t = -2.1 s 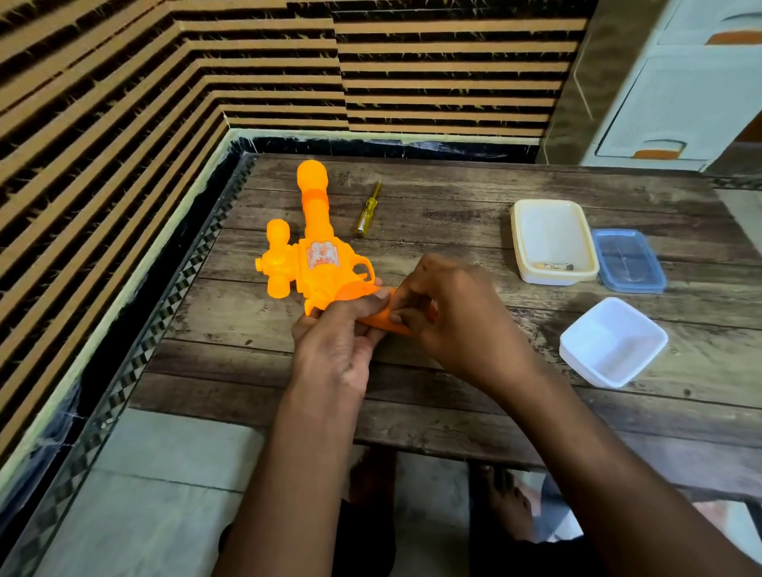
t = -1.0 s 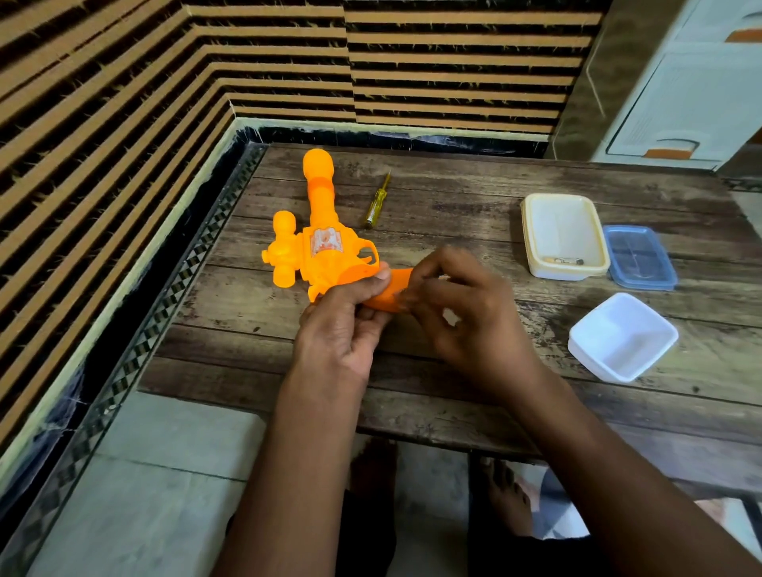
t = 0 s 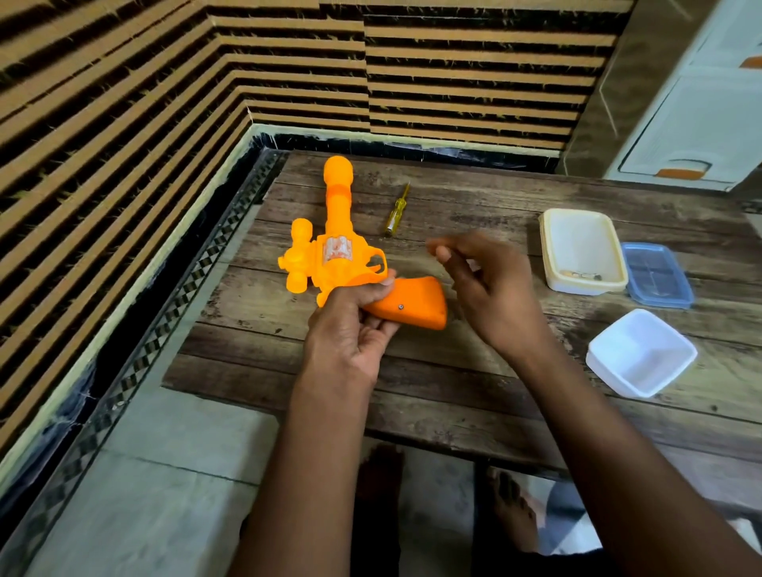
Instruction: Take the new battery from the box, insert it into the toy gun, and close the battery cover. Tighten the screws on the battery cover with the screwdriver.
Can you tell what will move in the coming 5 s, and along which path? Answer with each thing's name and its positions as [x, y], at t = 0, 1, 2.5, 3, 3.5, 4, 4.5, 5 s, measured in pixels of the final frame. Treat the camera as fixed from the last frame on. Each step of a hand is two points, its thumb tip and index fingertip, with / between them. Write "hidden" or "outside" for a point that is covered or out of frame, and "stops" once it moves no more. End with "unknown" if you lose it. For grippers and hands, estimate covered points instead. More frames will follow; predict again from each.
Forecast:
orange toy gun: [338, 256] [344, 256] [361, 259] stops
yellow screwdriver: [398, 211] [440, 202] [487, 258] [473, 260] [467, 269] [473, 271] [459, 276] [458, 273]
left hand: [395, 288]/[376, 269] [400, 284]/[391, 271] [423, 291]/[408, 282] [428, 296]/[412, 282] [429, 298]/[416, 283] [423, 294]/[405, 284] [429, 297]/[415, 284] [427, 296]/[413, 281]
right hand: [444, 249]/[432, 243] [466, 230]/[443, 199] [472, 260]/[482, 241] [470, 255]/[478, 204] [469, 248]/[469, 218] [487, 246]/[485, 206] [464, 251]/[458, 220] [462, 247]/[461, 216]

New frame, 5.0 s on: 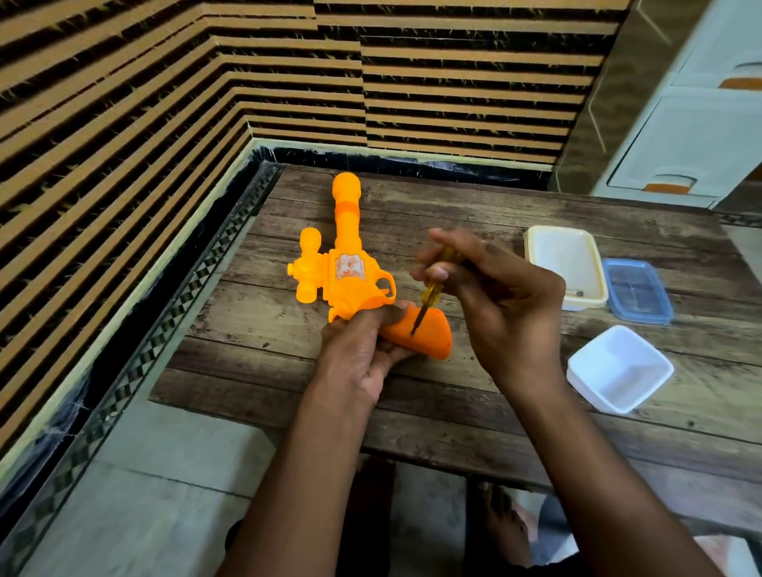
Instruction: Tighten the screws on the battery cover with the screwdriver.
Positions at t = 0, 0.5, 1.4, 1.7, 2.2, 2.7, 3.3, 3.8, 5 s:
right hand: [438, 264]/[437, 234] [432, 271]/[441, 231] [434, 270]/[439, 231] [441, 273]/[431, 242] [439, 272]/[428, 241] [420, 272]/[424, 239] [418, 270]/[424, 244] [426, 269]/[428, 242] [429, 274]/[426, 251]

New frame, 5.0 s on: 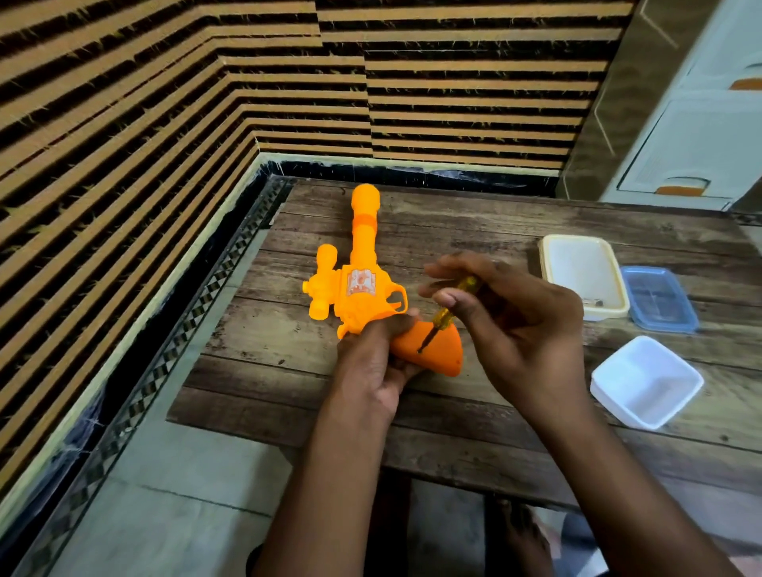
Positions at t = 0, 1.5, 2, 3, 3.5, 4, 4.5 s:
right hand: [447, 290]/[443, 266] [428, 303]/[439, 248] [433, 296]/[445, 265] [448, 291]/[445, 269] [444, 299]/[437, 274] stops

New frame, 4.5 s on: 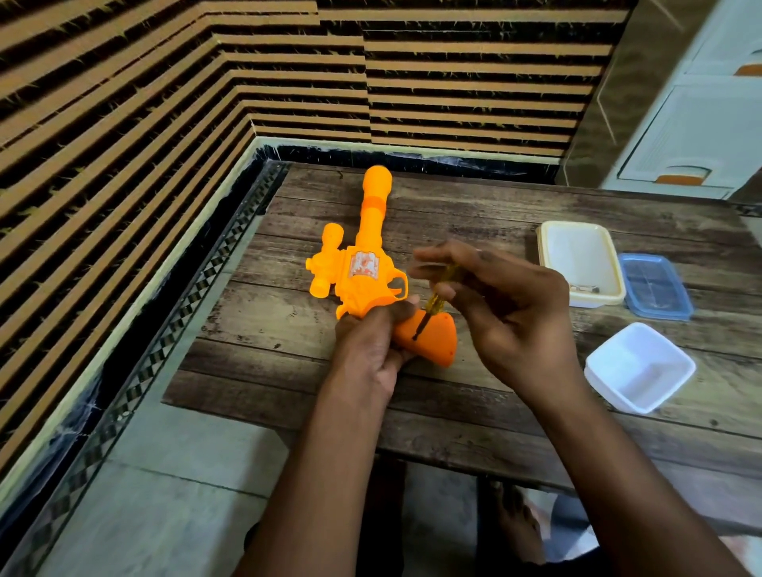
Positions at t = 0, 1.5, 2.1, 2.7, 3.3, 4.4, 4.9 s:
right hand: [445, 282]/[432, 254] [442, 272]/[438, 259] [429, 276]/[430, 237] [423, 285]/[428, 257] [442, 278]/[431, 254] [433, 279]/[426, 254] [427, 280]/[431, 261]

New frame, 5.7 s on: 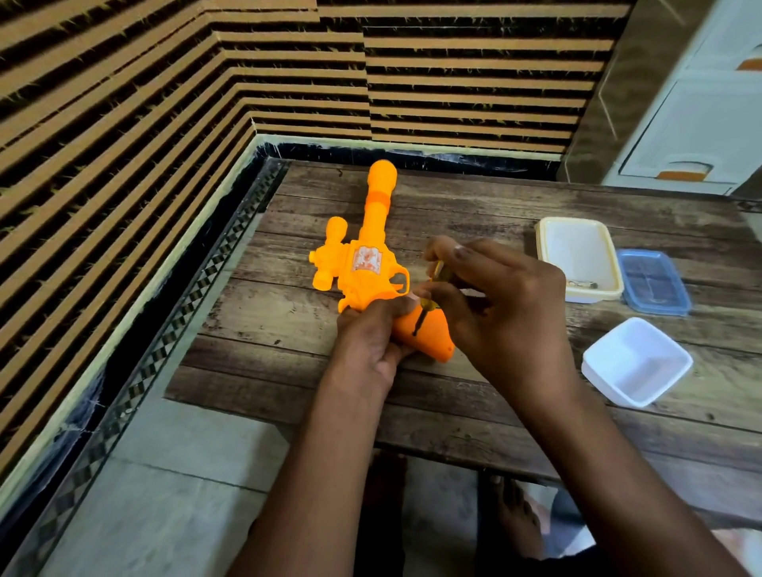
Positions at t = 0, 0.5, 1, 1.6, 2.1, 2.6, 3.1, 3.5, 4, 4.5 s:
yellow screwdriver: [431, 290] [433, 292] [437, 284] [431, 289] [433, 284] [432, 282] [429, 283] [430, 296] [466, 262] [453, 255]
left hand: [414, 304]/[408, 283] [419, 303]/[408, 289] [413, 303]/[409, 286] [415, 301]/[407, 284] [415, 301]/[409, 281] [413, 303]/[408, 283] [413, 302]/[405, 283] [416, 302]/[408, 283] [417, 302]/[406, 289] [409, 299]/[367, 308]
right hand: [437, 276]/[432, 246] [442, 289]/[423, 257] [422, 278]/[432, 256] [435, 275]/[427, 242] [424, 275]/[431, 248] [424, 272]/[432, 246] [420, 272]/[420, 250] [439, 279]/[428, 256] [473, 254]/[482, 227] [459, 283]/[453, 281]

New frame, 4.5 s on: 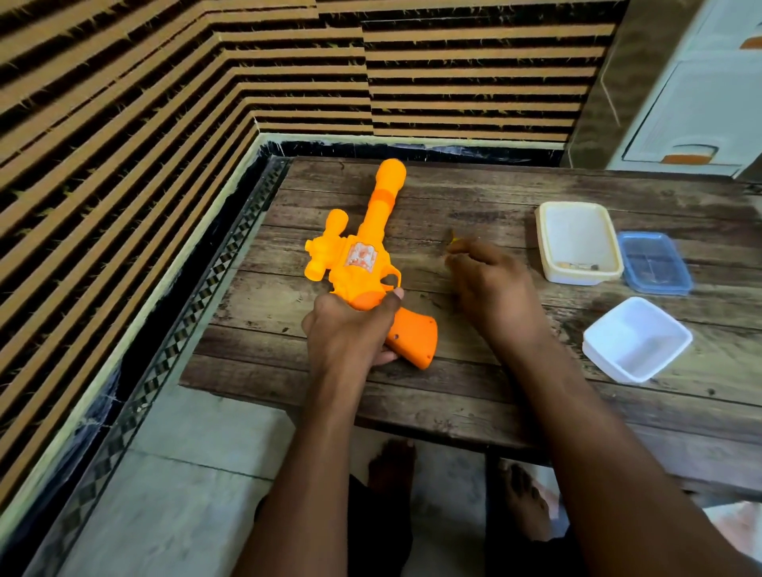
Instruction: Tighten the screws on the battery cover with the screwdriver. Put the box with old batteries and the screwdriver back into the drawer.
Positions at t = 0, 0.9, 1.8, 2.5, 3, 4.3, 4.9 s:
yellow screwdriver: [454, 242] [461, 258] [461, 258] [461, 258] [461, 258] [461, 258] [479, 254]
blue plastic lid: [654, 262] [654, 262] [655, 260] [689, 254] [607, 310] [601, 304] [602, 305]
white plastic box: [637, 339] [637, 339] [637, 339] [637, 339] [637, 339] [600, 322] [601, 316]
left hand: [411, 283]/[371, 294] [457, 265]/[451, 283] [570, 322]/[567, 330] [582, 269]/[567, 303] [583, 279]/[582, 290] [567, 244]/[569, 295] [496, 233]/[484, 256]
right hand: [461, 268]/[454, 267] [540, 259]/[529, 251] [624, 279]/[660, 256] [659, 270]/[698, 248] [635, 302]/[641, 298] [651, 247]/[629, 310] [657, 247]/[642, 313]

